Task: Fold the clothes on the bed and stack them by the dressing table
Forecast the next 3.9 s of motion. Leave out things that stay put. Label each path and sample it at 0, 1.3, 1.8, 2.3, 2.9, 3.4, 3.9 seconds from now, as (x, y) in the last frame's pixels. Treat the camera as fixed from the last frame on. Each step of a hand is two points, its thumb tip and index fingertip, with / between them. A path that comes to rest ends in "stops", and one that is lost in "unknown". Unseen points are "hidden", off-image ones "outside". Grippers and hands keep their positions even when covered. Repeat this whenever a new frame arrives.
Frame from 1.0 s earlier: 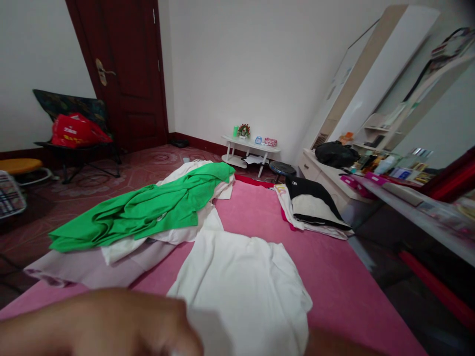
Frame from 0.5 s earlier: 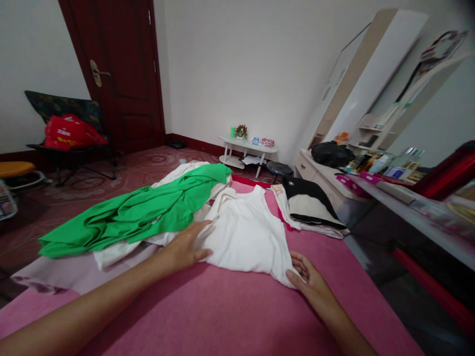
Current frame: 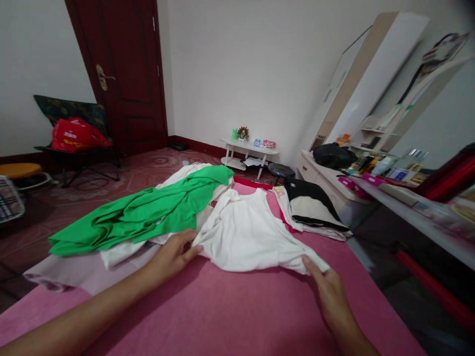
white tank top: (249, 235) (256, 262) (244, 279) (245, 278) (245, 277) (238, 275) (243, 264)
left hand: (203, 246)/(199, 249) (213, 265)/(211, 260) unknown
right hand: (303, 257)/(299, 251) (315, 306)/(308, 293) (329, 345)/(317, 333) unknown

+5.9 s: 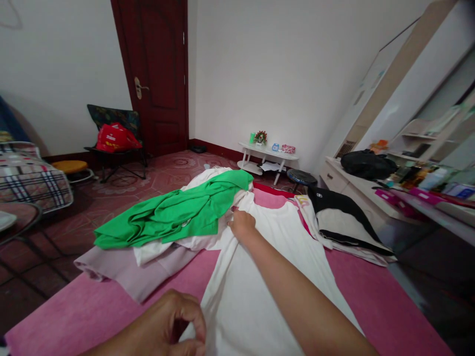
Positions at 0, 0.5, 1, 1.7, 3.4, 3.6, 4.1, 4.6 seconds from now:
white tank top: (263, 272) (267, 284) (281, 279) (281, 283) (302, 312) (304, 309) (313, 312) (307, 313)
left hand: (202, 345)/(199, 336) (229, 355)/(240, 349) outside unknown
right hand: (231, 222)/(233, 216) (249, 203)/(246, 206) (282, 225)/(282, 228) (273, 235)/(268, 228) outside outside outside outside

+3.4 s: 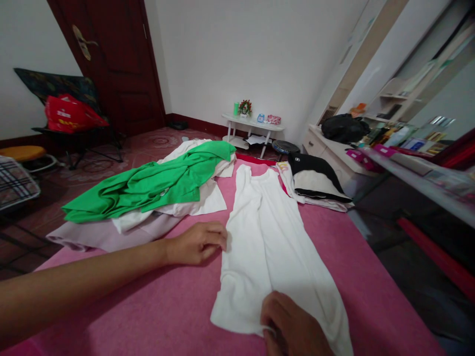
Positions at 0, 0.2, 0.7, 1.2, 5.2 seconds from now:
white tank top: (271, 247) (273, 245) (281, 246) (275, 247) (257, 235)
left hand: (219, 247)/(229, 254) (220, 284)/(239, 267) (236, 272)/(245, 259) (233, 267)/(241, 269) (256, 192)/(256, 192)
right hand: (275, 330)/(268, 332) (278, 275)/(278, 278) (257, 333)/(260, 321) (265, 327)/(253, 334) (283, 246)/(277, 248)

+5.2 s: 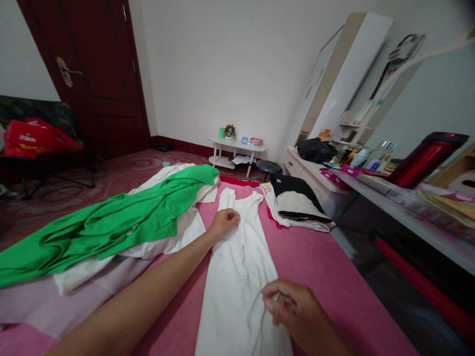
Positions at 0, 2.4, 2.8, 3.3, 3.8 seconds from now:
white tank top: (241, 272) (237, 274) (235, 269) (232, 271) (227, 283)
left hand: (239, 219)/(240, 219) (225, 226)/(234, 220) (204, 287)/(229, 279) outside (198, 307)/(210, 310)
right hand: (267, 287)/(262, 290) (283, 338)/(259, 325) (277, 336)/(254, 316) outside/(245, 343) (257, 307)/(248, 291)

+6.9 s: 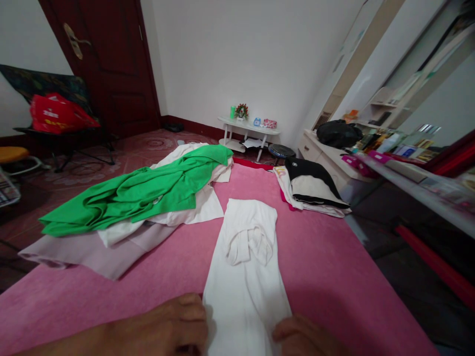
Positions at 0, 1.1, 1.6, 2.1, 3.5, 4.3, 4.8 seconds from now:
white tank top: (246, 277) (256, 230) (258, 203) (261, 200) (263, 187) (332, 139) (315, 174)
left hand: outside (243, 204)/(235, 208) (249, 184)/(246, 181) (241, 207)/(247, 206) (261, 192)/(264, 187) (256, 193)/(258, 187) (256, 197)/(256, 189)

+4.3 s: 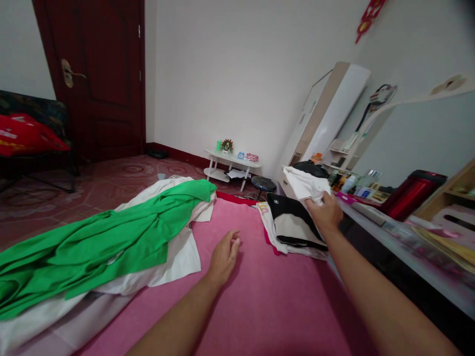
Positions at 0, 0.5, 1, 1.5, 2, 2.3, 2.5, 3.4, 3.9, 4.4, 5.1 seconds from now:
white tank top: (306, 184) (295, 213) (296, 212) (296, 216) stops
left hand: (238, 240)/(240, 232) (239, 243)/(239, 233) (238, 249)/(239, 234) (236, 250)/(239, 235) (238, 250)/(243, 244) (238, 252)/(244, 251) stops
right hand: (305, 201)/(313, 199) (315, 215)/(317, 212) (277, 212)/(280, 205) (277, 225)/(281, 215) (282, 251)/(283, 235) (285, 253)/(284, 238) (288, 253)/(285, 240) (285, 256)/(284, 240) (285, 257)/(284, 241) (285, 257)/(284, 241) (267, 264)/(269, 251)

